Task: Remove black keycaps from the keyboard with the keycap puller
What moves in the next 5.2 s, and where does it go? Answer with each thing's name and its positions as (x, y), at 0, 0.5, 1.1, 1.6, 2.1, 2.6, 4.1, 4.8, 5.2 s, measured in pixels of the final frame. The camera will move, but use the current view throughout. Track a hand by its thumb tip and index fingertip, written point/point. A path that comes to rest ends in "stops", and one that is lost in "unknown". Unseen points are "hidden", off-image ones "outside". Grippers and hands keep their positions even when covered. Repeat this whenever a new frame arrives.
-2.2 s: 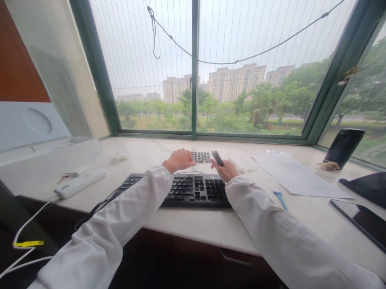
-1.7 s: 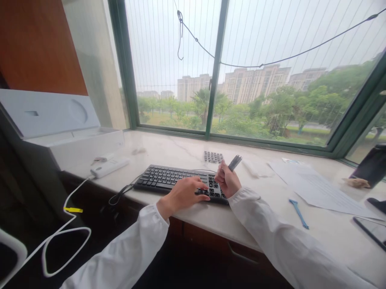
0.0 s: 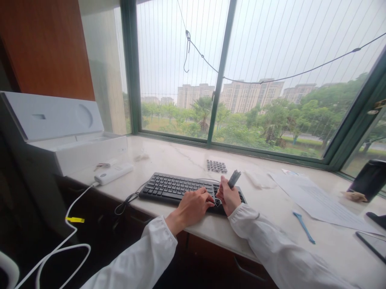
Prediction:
gray keycap puller: (233, 179) (229, 178) (224, 188) (231, 183) (235, 177) (228, 180) (233, 181) (219, 188) (220, 192)
right hand: (220, 175)/(224, 186) (217, 174)/(219, 186) (212, 184)/(213, 194) (218, 178)/(220, 188) (222, 173)/(224, 186) (217, 177)/(217, 189) (222, 176)/(222, 187) (208, 185)/(211, 196) (210, 188)/(212, 197)

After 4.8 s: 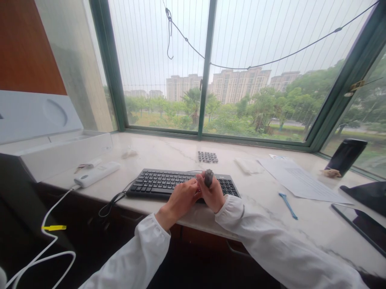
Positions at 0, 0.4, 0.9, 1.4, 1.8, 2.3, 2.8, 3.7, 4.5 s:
gray keycap puller: (209, 178) (210, 182) (224, 174) (226, 171) (222, 170) (228, 172) (218, 176) (200, 184) (206, 176)
left hand: (202, 193)/(203, 188) (202, 196)/(203, 186) (206, 198)/(202, 191) (207, 196)/(202, 193) (204, 195)/(203, 192) (204, 196)/(201, 193) (202, 196)/(200, 193) (198, 196)/(200, 193) (195, 181)/(195, 181)
right hand: (198, 177)/(201, 187) (200, 179)/(203, 188) (211, 169)/(210, 179) (215, 165)/(215, 177) (209, 166)/(212, 179) (216, 166)/(218, 179) unknown

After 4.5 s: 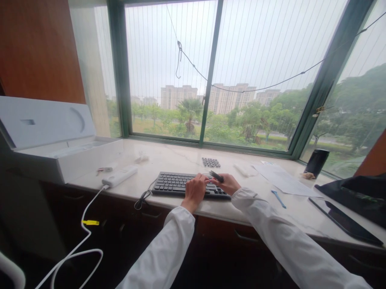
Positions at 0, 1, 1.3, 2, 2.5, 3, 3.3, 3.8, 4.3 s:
gray keycap puller: (217, 177) (220, 173) (227, 164) (225, 171) stops
black keycap: hidden (210, 182) (211, 179) (209, 178) (204, 174) (206, 178) (209, 173) (203, 162) (202, 165)
left hand: (210, 180)/(208, 181) (213, 184)/(212, 181) (211, 182)/(213, 180) (210, 179)/(207, 178) (207, 177)/(204, 173) (209, 180)/(207, 178) (211, 176)/(209, 174) (204, 163)/(203, 162) (202, 165)/(202, 164)
right hand: (211, 179)/(216, 184) (216, 175)/(217, 180) (225, 165)/(224, 167) (226, 171)/(225, 173) (225, 172)/(225, 174) (225, 173)/(225, 174) (227, 171)/(227, 173) stops

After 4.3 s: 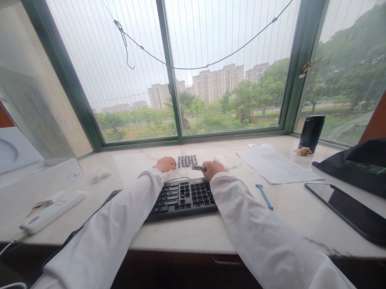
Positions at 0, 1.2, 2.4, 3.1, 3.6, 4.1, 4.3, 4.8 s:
gray keycap puller: (200, 169) (201, 168) hidden (191, 159) (193, 160) (184, 160) (185, 160) (191, 159)
left hand: (175, 168)/(176, 166) (173, 165)/(174, 163) (177, 185)/(178, 184) stops

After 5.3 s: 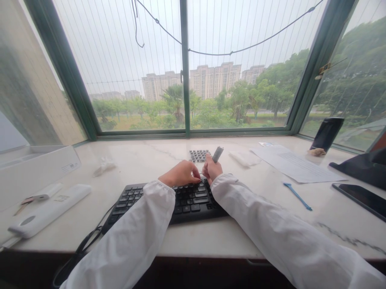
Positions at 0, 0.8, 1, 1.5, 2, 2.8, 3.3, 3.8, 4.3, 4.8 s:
gray keycap puller: (217, 155) (209, 153) (204, 157) (214, 153) (217, 153) (212, 153) (209, 153) (219, 152) (223, 151) (218, 153)
right hand: (206, 152)/(210, 164) (199, 152)/(203, 166) (194, 155)/(199, 168) (204, 150)/(208, 163) (206, 153)/(211, 163) (202, 153)/(208, 164) (198, 152)/(204, 168) (208, 148)/(209, 163) (215, 145)/(211, 161) (209, 149)/(212, 163)

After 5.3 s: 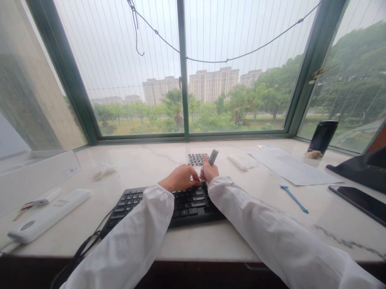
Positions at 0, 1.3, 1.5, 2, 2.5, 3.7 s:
gray keycap puller: (213, 157) (201, 159) (201, 160) (211, 153) (203, 162) (204, 159)
black keycap: hidden hidden hidden (200, 180) (196, 174) (196, 168)
left hand: (200, 184)/(200, 183) (196, 185)/(195, 184) (196, 185)/(195, 185) (199, 181)/(197, 181) (197, 176)/(194, 178) (197, 171)/(197, 169)
right hand: (204, 153)/(207, 166) (192, 159)/(196, 172) (193, 158)/(196, 172) (201, 151)/(203, 165) (197, 171)/(199, 172) (197, 166)/(199, 170)

